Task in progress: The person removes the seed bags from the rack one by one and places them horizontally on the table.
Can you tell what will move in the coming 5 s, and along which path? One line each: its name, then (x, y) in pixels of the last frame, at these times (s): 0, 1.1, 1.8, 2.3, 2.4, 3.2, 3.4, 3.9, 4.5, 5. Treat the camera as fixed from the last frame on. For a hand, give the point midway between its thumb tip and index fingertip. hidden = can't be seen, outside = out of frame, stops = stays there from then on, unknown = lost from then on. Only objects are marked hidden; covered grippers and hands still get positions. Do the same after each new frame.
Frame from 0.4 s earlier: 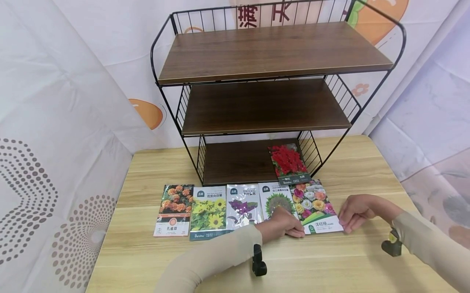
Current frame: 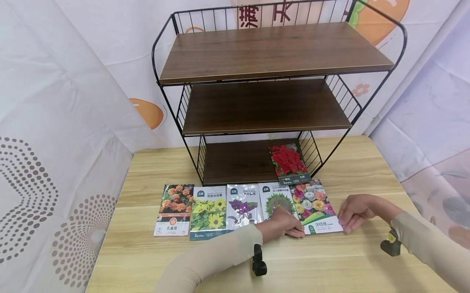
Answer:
left hand: (308, 230) (308, 230) (307, 227) (301, 210) (297, 204) (281, 182) (282, 181) (279, 183) (280, 182) (283, 187)
right hand: (347, 225) (347, 223) (347, 218) (330, 189) (327, 185) (323, 177) (322, 179) (317, 181) (313, 183) (315, 186)

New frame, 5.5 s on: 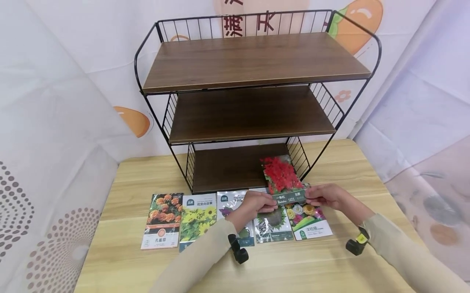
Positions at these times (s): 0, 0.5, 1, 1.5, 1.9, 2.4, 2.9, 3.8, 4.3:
red flower seed packet: (283, 179) (292, 192) (300, 202) (311, 204) (316, 203) (324, 198) (331, 195) (336, 193) (334, 197)
left hand: (281, 202) (294, 221) (303, 236) (306, 236) (309, 233) (316, 226) (325, 222) (335, 218) (334, 221)
right hand: (311, 195) (323, 208) (332, 219) (342, 226) (345, 227) (353, 224) (361, 220) (370, 214) (370, 219)

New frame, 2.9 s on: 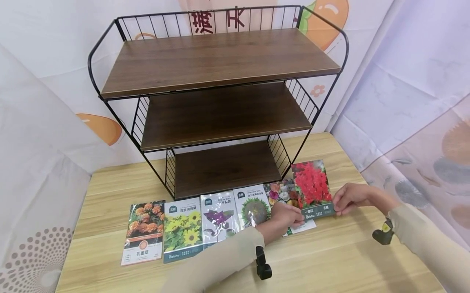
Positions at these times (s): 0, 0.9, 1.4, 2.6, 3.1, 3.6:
red flower seed packet: (313, 189) (317, 187) (316, 191) (317, 196) stops
left hand: (309, 216) (318, 211) (317, 214) (317, 217) stops
right hand: (342, 211) (351, 204) (351, 208) (352, 211) stops

